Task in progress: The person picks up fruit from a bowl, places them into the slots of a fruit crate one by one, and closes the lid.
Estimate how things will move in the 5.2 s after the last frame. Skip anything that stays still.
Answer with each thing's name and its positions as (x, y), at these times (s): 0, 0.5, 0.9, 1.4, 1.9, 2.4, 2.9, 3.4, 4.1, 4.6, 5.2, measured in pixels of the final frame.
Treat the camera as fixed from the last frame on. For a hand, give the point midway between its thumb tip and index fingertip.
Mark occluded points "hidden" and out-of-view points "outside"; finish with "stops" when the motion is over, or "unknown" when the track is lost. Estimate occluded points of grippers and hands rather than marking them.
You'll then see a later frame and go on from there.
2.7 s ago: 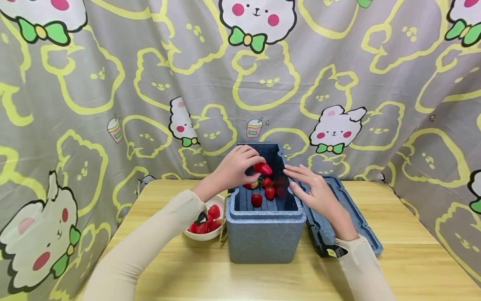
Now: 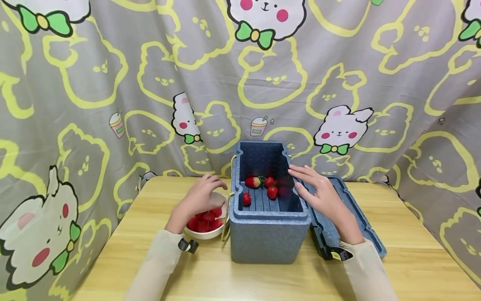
round red strawberry: (216, 212) (216, 212) (215, 211) (215, 212) (216, 200) (214, 185) (210, 178) (218, 155) (261, 153) (268, 164) (269, 171)
left hand: (225, 197) (220, 209) (218, 212) (217, 215) (218, 201) (216, 186) (212, 177) (221, 153) (261, 148) (268, 161) (269, 168)

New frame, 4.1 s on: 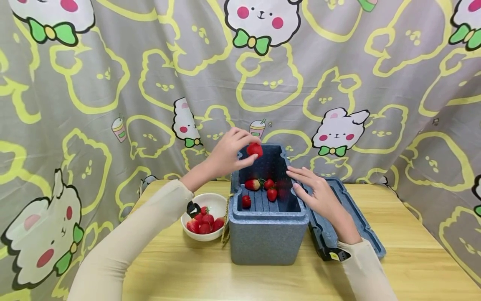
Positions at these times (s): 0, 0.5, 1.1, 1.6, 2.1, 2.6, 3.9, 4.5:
round red strawberry: (255, 150) (262, 162) (263, 168) (261, 204) stops
red strawberry with pale yellow top: (207, 220) (207, 220) (207, 220) (207, 220) (207, 220) (207, 220) hidden (218, 214)
left hand: (259, 149) (266, 162) (267, 169) (265, 167) (262, 163) (238, 157) (221, 221) (220, 218)

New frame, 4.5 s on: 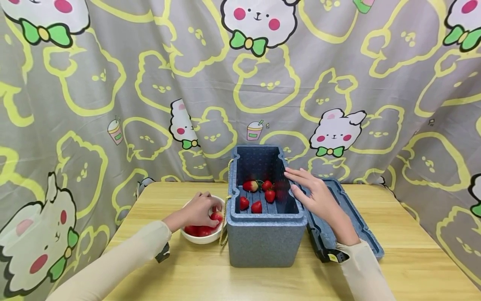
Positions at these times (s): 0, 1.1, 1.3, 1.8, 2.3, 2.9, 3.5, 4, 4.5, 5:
red strawberry with pale yellow top: (216, 217) (213, 203) (212, 199) (210, 183) (217, 165) (243, 154) (258, 163) (260, 167) hidden hidden
left hand: (217, 220) (216, 206) (215, 202) (212, 185) (220, 166) (247, 153) (262, 164) (264, 167) (260, 167) (246, 165)

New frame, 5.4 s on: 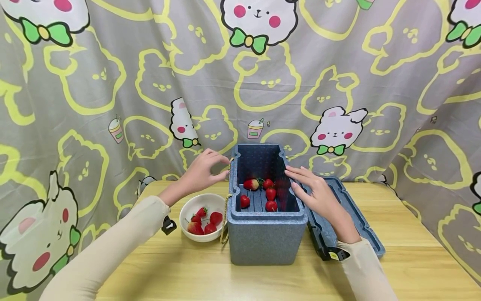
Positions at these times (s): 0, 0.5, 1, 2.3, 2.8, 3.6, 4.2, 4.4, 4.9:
plump red strawberry: (216, 218) (216, 218) (216, 218) (215, 213) (213, 204) (213, 172) (232, 153) (239, 152) (256, 158)
left hand: (228, 169) (221, 194) (220, 213) (218, 215) (214, 207) (214, 174) (232, 154) (239, 152) (257, 160)

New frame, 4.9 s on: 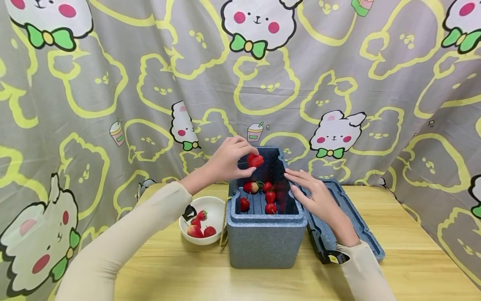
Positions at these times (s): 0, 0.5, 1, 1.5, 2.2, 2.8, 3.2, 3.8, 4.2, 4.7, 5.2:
plump red strawberry: (256, 161) (260, 171) (261, 173) (250, 210) stops
small strawberry with green leaves: (201, 216) (201, 216) (201, 216) (201, 216) (201, 216) (201, 216) (203, 214) (204, 212) (205, 211) (206, 211) (207, 200)
left hand: (257, 162) (262, 173) (262, 175) (263, 173) (231, 166) (212, 204) (207, 214) (204, 218) (205, 217) (205, 219) (209, 205)

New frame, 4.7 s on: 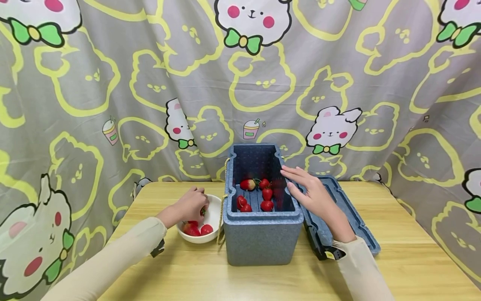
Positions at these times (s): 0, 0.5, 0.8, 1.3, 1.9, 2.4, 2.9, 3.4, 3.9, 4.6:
small strawberry with green leaves: (202, 210) (203, 199) (204, 187) (211, 169) (226, 153) (242, 157) (257, 166) (257, 171) (254, 195) (254, 195)
left hand: (201, 217) (206, 203) (206, 189) (211, 171) (227, 152) (245, 158) (259, 168) (260, 173) (262, 172) (248, 166)

